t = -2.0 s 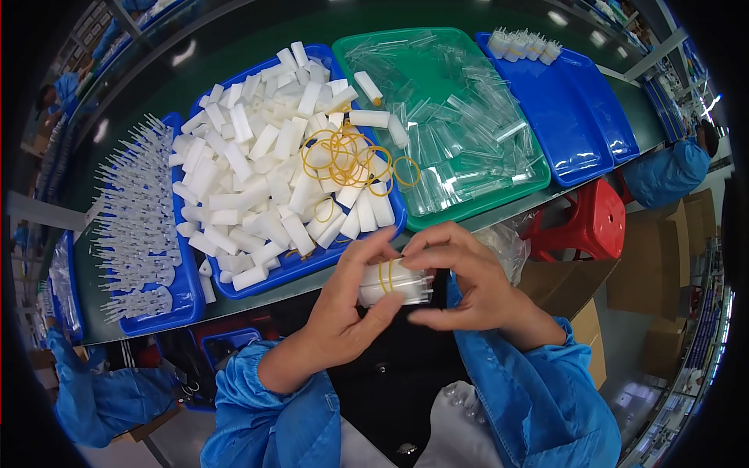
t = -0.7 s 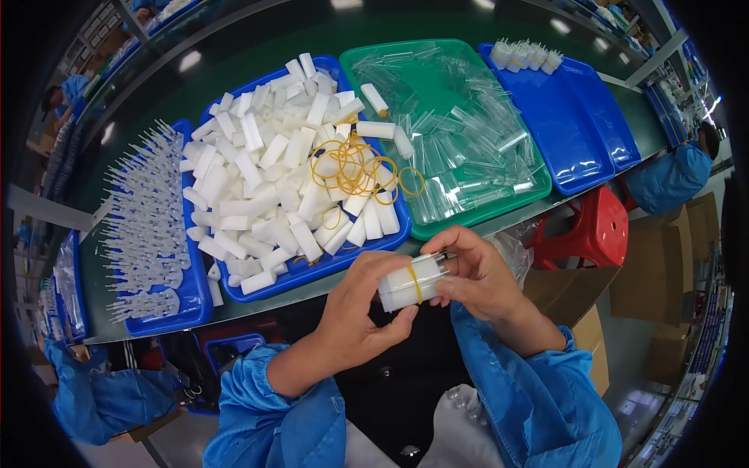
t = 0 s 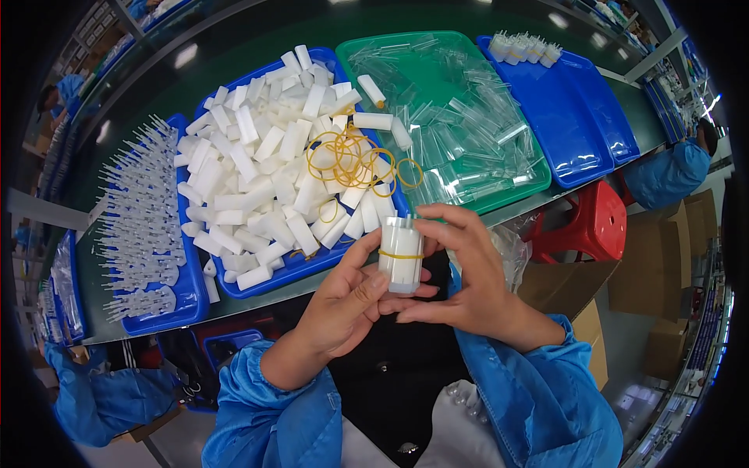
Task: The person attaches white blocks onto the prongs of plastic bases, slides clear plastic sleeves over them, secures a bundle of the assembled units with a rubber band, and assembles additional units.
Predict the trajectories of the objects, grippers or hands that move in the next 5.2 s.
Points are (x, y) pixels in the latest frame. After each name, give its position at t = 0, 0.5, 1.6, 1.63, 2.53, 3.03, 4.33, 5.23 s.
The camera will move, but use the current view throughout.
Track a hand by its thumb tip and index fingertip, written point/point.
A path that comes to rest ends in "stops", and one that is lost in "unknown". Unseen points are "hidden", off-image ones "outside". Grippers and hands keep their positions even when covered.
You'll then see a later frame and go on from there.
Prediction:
rubber-banded bundle of sleeved white blocks: (400, 255) (401, 261) (401, 269) (402, 269) (402, 266) (404, 267) (395, 271) (387, 273)
left hand: (386, 273)/(396, 229) (387, 279)/(402, 235) (384, 287)/(416, 251) (385, 284)/(415, 248) (381, 273)/(408, 240) (394, 277)/(397, 235) (393, 292)/(409, 240) (372, 278)/(410, 261)
right hand: (406, 295)/(422, 220) (401, 298)/(411, 222) (407, 299)/(413, 232) (408, 297)/(413, 231) (408, 296)/(418, 228) (406, 291)/(404, 237) (404, 295)/(409, 238) (396, 302)/(393, 237)

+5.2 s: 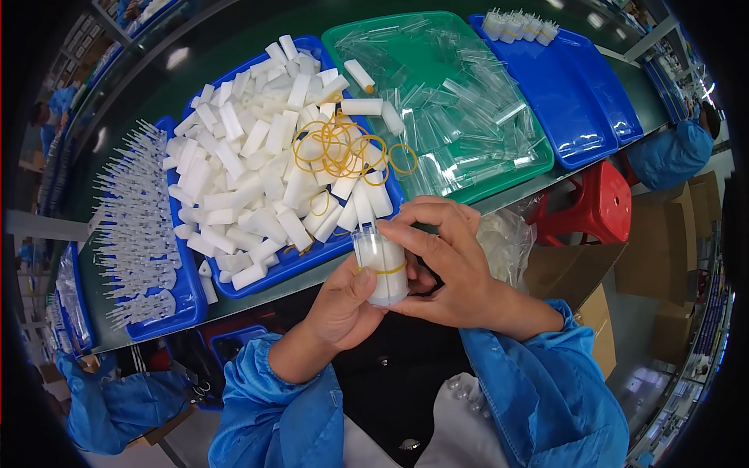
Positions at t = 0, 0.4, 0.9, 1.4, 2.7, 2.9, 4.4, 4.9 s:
rubber-banded bundle of sleeved white blocks: (382, 266) (381, 260) (380, 267) (386, 261) (541, 47) (526, 46) (504, 36) (504, 36)
left hand: (365, 273)/(407, 251) (359, 257)/(405, 241) (366, 273)/(408, 246) (350, 253)/(411, 246) (392, 359)/(420, 282) (360, 365)/(381, 297) (169, 263)/(163, 253) (151, 281)/(133, 278)
right hand: (394, 295)/(386, 228) (388, 296)/(389, 219) (389, 296)/(395, 217) (395, 297)/(399, 218) (547, 52)/(552, 37) (526, 44)/(533, 37) (332, 109)/(308, 96) (314, 97)/(293, 93)

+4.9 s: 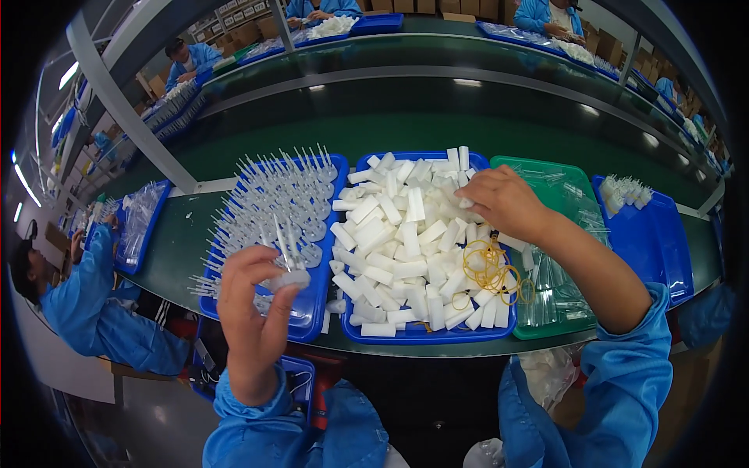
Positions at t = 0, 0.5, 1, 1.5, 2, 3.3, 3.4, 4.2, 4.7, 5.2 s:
pronged plastic base: (288, 269) (428, 346) (469, 360) (470, 359) (468, 360) (434, 362) (434, 362) (453, 373) (470, 376) (474, 373)
pair of white blocks: (465, 197) (518, 274) (517, 313) (513, 311) (497, 333) (449, 345) (449, 344) (466, 367) (487, 378) (489, 376)
pair of white blocks: hidden hidden hidden hidden hidden hidden hidden (504, 302) (507, 331) (506, 336)
left hand: (298, 290)/(284, 278) (428, 371)/(423, 359) (455, 385)/(468, 382) (461, 381)/(466, 376) (461, 379)/(465, 372) (431, 378)/(428, 358) (430, 376)/(427, 358) (442, 395)/(449, 386) (458, 396)/(471, 388) (460, 392)/(472, 382)
right hand: (475, 211)/(462, 201) (531, 275)/(507, 258) (520, 314)/(515, 285) (518, 307)/(511, 278) (505, 326)/(503, 313) (447, 271)/(440, 258) (443, 270)/(436, 259) (504, 311)/(505, 300) (513, 339)/(518, 332) (516, 342)/(522, 337)

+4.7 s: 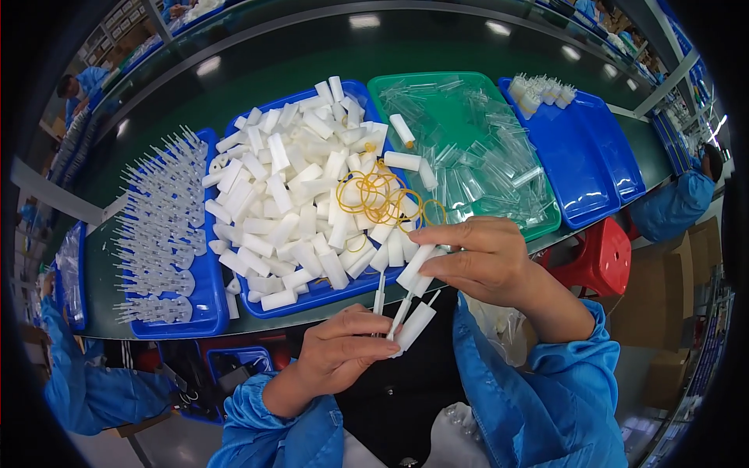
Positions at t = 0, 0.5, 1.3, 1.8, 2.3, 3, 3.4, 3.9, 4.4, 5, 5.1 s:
pronged plastic base: (393, 329) (398, 323) (394, 326) (396, 328) (371, 336) (347, 325) (346, 312) (377, 308) stops
pair of white blocks: (414, 326) (416, 324) (414, 326) (419, 319) (398, 329) (372, 310) hidden hidden hidden hidden hidden
pair of white blocks: (420, 268) (423, 274) (423, 283) (409, 301) (381, 319) (356, 304) (358, 295) (393, 294) (400, 295) stops
pair of white blocks: hidden hidden hidden hidden hidden (285, 191) (341, 205) (388, 244) (395, 257) (391, 265) (394, 272)
left hand: (389, 353)/(395, 343) (390, 349)/(397, 336) (385, 347)/(393, 337) (389, 343)/(400, 335) (373, 348)/(365, 329) (351, 349)/(337, 328) (358, 332)/(363, 324) (372, 335)/(397, 324) stops
right hand: (432, 275)/(433, 267) (438, 278)/(441, 271) (442, 286)/(436, 280) (435, 297)/(423, 294) (403, 313)/(389, 308) (290, 201)/(279, 177) (351, 210)/(316, 173) (394, 245)/(368, 212) (404, 254)/(381, 230) (401, 259)/(389, 246) (401, 262)/(387, 247)

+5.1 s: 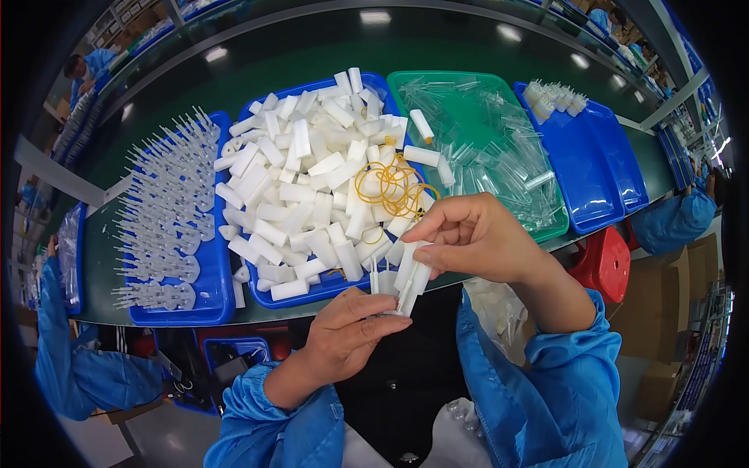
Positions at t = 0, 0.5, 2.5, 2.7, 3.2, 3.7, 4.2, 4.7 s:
pronged plastic base: (393, 303) (383, 310) (378, 297) (399, 299) (409, 301) (405, 300) (398, 306) (382, 302)
pair of white blocks: (412, 266) (397, 287) (389, 285) (415, 291) (428, 299) hidden hidden hidden
pair of white blocks: hidden hidden (408, 199) (438, 229) (438, 257) (426, 280) (410, 290) (396, 289)
left hand: (384, 329)/(407, 321) (381, 318)/(373, 303) (375, 324)/(384, 315) (388, 331)/(414, 321) (396, 331)/(424, 324) (397, 321)/(418, 314) (386, 313)/(385, 300) (379, 313)/(374, 298)
right hand: (420, 256)/(407, 241) (416, 272)/(398, 259) (406, 188)/(383, 145) (440, 227)/(423, 187) (446, 246)/(436, 230) (446, 268)/(427, 253) (434, 277)/(417, 265) (418, 272)/(404, 257)

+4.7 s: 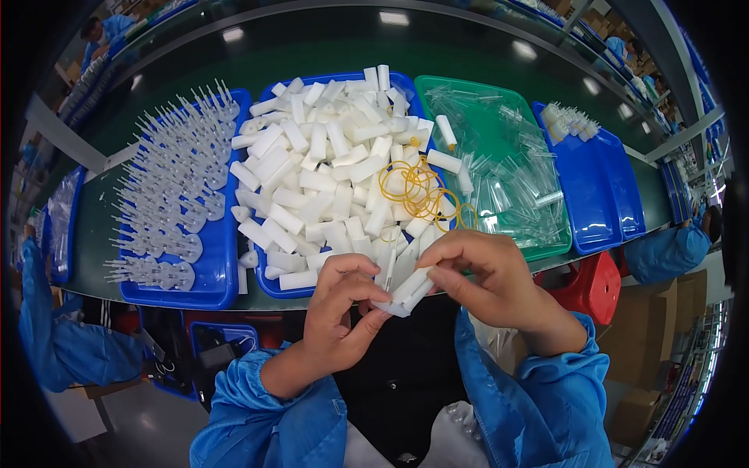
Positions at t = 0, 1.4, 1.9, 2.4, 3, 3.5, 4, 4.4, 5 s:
pronged plastic base: (396, 301) (388, 299) (383, 297) (404, 299) (407, 302) (410, 307) (422, 311) (431, 309) (460, 303)
pair of white blocks: (412, 288) (404, 293) (398, 287) (423, 292) (425, 300) (432, 308) hidden hidden hidden
pair of white blocks: hidden (372, 130) (383, 130) (449, 221) (438, 251) (445, 270) (445, 305) (445, 301) (472, 296)
left hand: (389, 311)/(387, 296) (381, 320)/(381, 308) (376, 313)/(375, 301) (382, 317)/(406, 314) (393, 320)/(413, 317) (398, 325)/(415, 322) (405, 326)/(422, 324) (410, 320)/(414, 300) (440, 324)/(448, 292)
right hand: (435, 273)/(423, 257) (385, 143)/(378, 126) (391, 139)/(385, 128) (459, 216)/(439, 177) (450, 249)/(446, 233) (460, 261)/(449, 247) (459, 303)/(448, 289) (453, 295)/(445, 287) (481, 307)/(474, 277)

